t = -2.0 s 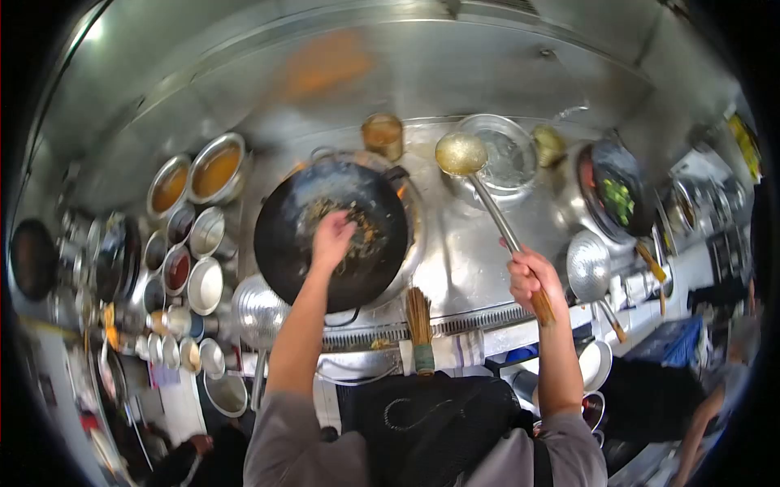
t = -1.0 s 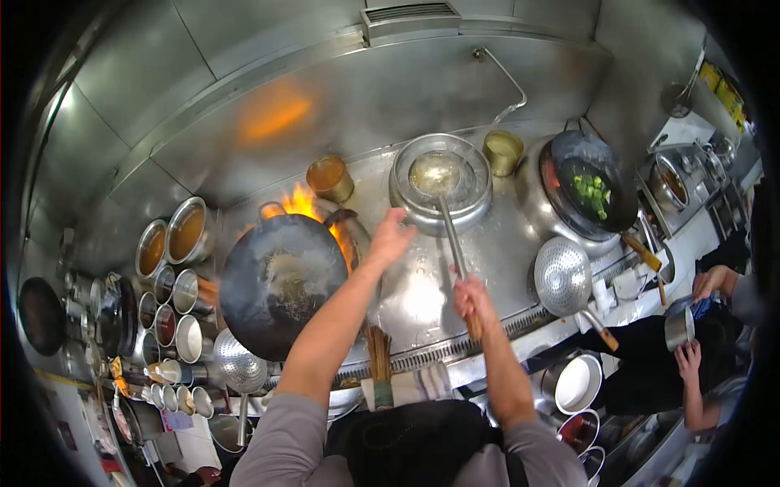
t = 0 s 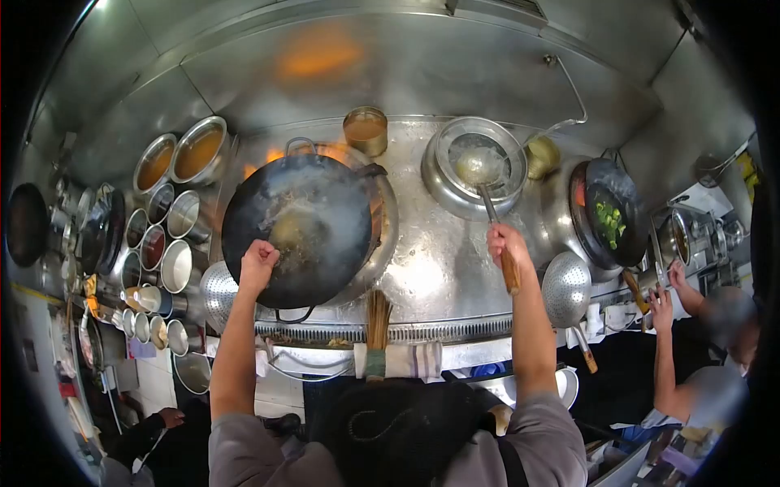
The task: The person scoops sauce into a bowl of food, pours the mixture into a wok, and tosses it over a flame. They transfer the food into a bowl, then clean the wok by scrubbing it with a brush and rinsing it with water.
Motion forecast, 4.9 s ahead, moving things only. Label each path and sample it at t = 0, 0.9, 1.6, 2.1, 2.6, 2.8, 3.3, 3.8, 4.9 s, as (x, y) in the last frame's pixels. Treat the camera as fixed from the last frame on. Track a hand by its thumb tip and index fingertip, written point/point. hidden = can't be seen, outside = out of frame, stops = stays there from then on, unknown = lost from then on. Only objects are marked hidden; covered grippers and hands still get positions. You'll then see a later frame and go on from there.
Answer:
steel ladle with wooden handle: (491, 213) (467, 207) (481, 213) (297, 272) (197, 286) (195, 283) (182, 285) (196, 280) (203, 283)
bamboo wok brush: (377, 332) (377, 332) (377, 332) (377, 332) (377, 330) (395, 316) (307, 228) (294, 249) (295, 185)
left hand: (277, 249)/(272, 247) (276, 250)/(277, 240) (230, 330)/(224, 320) (307, 327)/(290, 301) (179, 304)/(173, 298) (162, 299)/(160, 294) (167, 305)/(163, 303) (167, 298)/(164, 298) (167, 302)/(167, 306)
right hand: (494, 219)/(495, 224) (465, 242)/(471, 217) (498, 217)/(487, 220) (308, 276)/(303, 278) (373, 345)/(390, 327) (380, 336)/(397, 320) (319, 251)/(314, 226) (287, 262)/(301, 242) (299, 221)/(302, 193)

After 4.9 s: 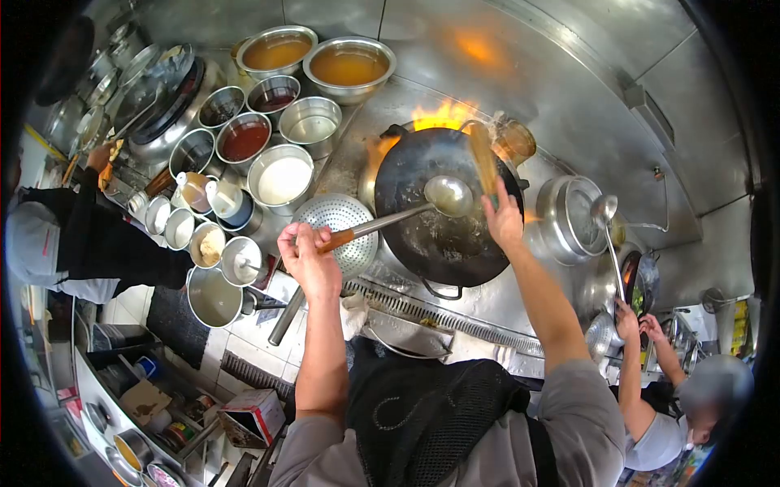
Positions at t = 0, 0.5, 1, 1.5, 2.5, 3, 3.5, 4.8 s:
steel ladle with wooden handle: (388, 220) (409, 231) (390, 223) (404, 246) (420, 237) (427, 229) (415, 257) (458, 248)
bamboo wok brush: (486, 167) (477, 206) (463, 218) (416, 235) (562, 156) (561, 213) (543, 210) (634, 187)
left hand: (304, 221)/(298, 226) (374, 242)/(357, 228) (316, 230)/(306, 220) (362, 280)/(365, 285) (380, 306)/(374, 288) (361, 304)/(358, 281) (383, 337)/(378, 316) (395, 316)/(392, 298)
right hand: (483, 202)/(495, 179) (484, 226)/(483, 214) (473, 233)/(478, 211) (443, 269)/(441, 235) (546, 192)/(561, 174) (588, 231)/(589, 198) (549, 247)/(560, 221) (637, 228)/(644, 198)

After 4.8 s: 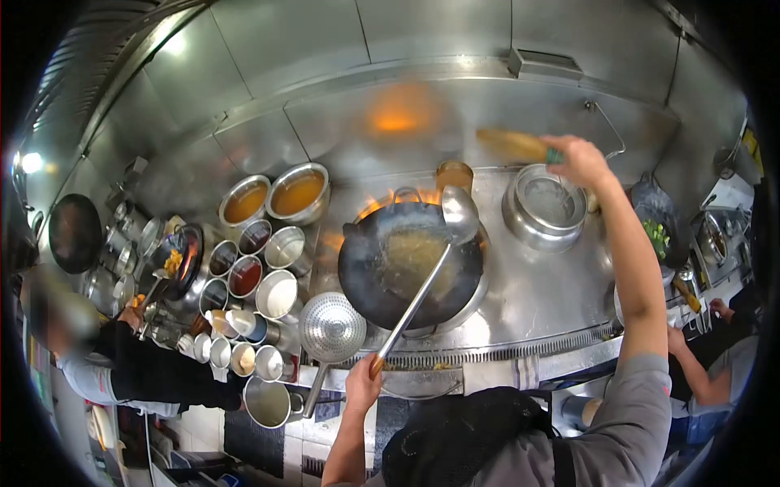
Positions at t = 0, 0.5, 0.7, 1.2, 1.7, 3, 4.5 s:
steel ladle with wooden handle: (419, 295) (462, 260) (499, 297) (517, 348) (508, 340) stops
bamboo wok brush: (522, 147) (594, 142) (609, 255) (477, 271) (406, 270) (417, 289) (425, 297)
small white cloth: (364, 383) (364, 383) (364, 383) (364, 383) (363, 376) (412, 338) (409, 336)
left hand: (382, 366)/(373, 353) (441, 365)/(435, 345) (462, 382)/(459, 365) (495, 399)/(494, 381) (367, 386)/(345, 374) (417, 331)/(418, 327) (412, 328)/(409, 328)
right hand: (553, 177)/(541, 147) (603, 210)/(601, 178) (627, 265)/(622, 245) (505, 292)/(508, 271) (413, 279)/(420, 263) (436, 297)/(440, 282) (428, 290)/(427, 283)

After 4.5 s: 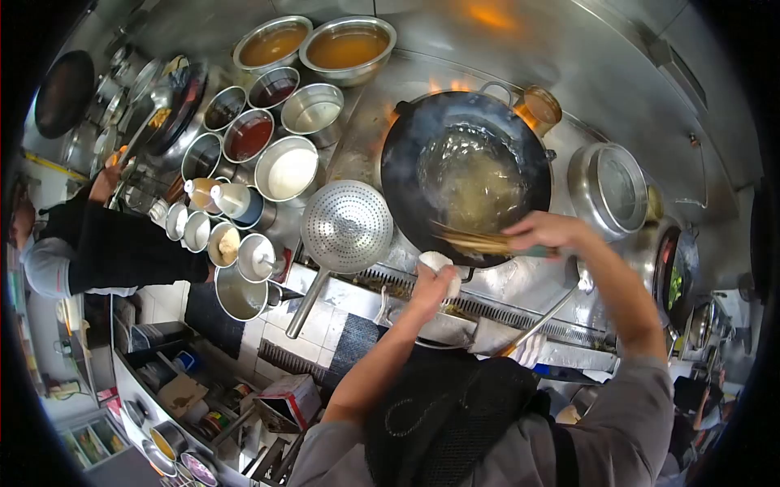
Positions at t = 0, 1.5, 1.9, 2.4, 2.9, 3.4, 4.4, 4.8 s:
bamboo wok brush: (490, 243) (501, 235) (460, 199) (435, 173) (522, 208) (518, 223) (453, 173) (529, 222)
small white cloth: (440, 270) (442, 274) (443, 275) (444, 273) (445, 273) (443, 273) (446, 251) (445, 249)
right hand: (502, 241)/(494, 224) (519, 245)/(521, 224) (474, 224)/(482, 204) (441, 195)/(456, 178) (540, 217)/(534, 193) (530, 237)/(531, 214) (458, 192)/(466, 178) (520, 213)/(517, 195)

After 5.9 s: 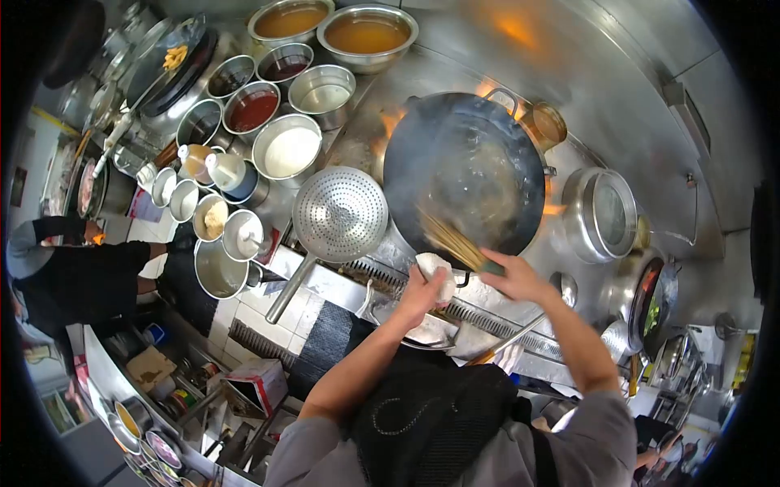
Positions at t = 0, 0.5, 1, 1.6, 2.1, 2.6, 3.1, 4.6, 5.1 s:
black iron wok: (463, 181) (469, 182) (468, 180) (467, 179) (466, 183) (475, 192) (495, 199) (470, 184) (518, 240)
bamboo wok brush: (461, 247) (406, 186) (450, 214) (480, 231) (446, 201) (522, 316) (545, 305) (492, 340) (511, 298)
small white cloth: (436, 274) (436, 274) (436, 275) (437, 275) (433, 275) (432, 275) (448, 304) (426, 264) (432, 264)
left hand: (443, 264)/(434, 264) (440, 266)/(435, 258) (443, 270)/(441, 263) (442, 270)/(443, 264) (441, 270)/(440, 261) (446, 268)/(444, 263) (462, 299)/(452, 284) (438, 256)/(425, 244) (427, 297)/(417, 262)
right hand: (485, 273)/(485, 244) (409, 188)/(405, 187) (461, 234)/(464, 217) (490, 262)/(500, 233) (457, 223)/(467, 205) (503, 339)/(522, 330) (541, 326)/(535, 301) (472, 367)/(500, 349) (498, 302)/(524, 278)

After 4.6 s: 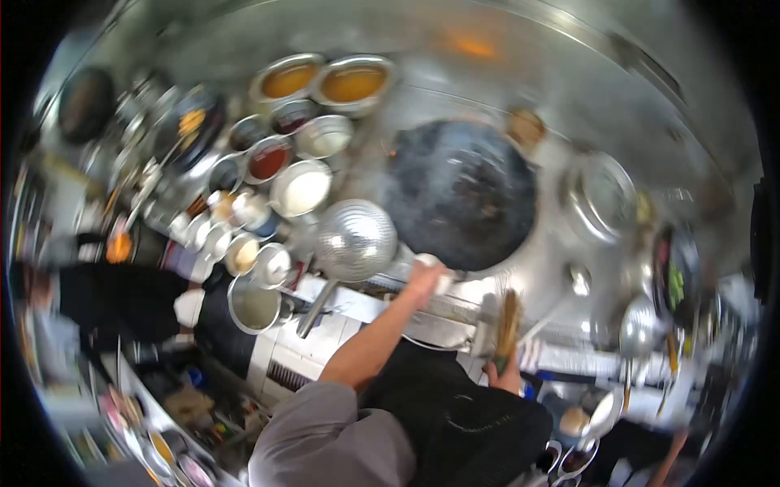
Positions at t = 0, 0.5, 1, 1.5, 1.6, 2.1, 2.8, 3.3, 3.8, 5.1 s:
black iron wok: (461, 195) (509, 231) (453, 194) (457, 194) (457, 194) (457, 194) hidden hidden hidden hidden
bamboo wok brush: (507, 331) (507, 281) (579, 123) (543, 202) (588, 202) (497, 312) hidden hidden hidden hidden
small white cloth: (434, 272) (438, 270) (443, 269) (401, 285) (376, 294) (371, 300) hidden hidden hidden hidden
left hand: (442, 261)/(431, 254) (436, 297)/(423, 268) (444, 259)/(426, 260) (404, 277)/(387, 271) (385, 297)/(367, 285) (375, 310)/(353, 298) outside outside outside outside
right hand: (492, 360)/(517, 340) (496, 286)/(517, 261) (551, 156)/(575, 142) (543, 229)/(550, 211) (560, 231)/(581, 220) (479, 318)/(488, 294) (328, 455)/(317, 441) outside outside outside

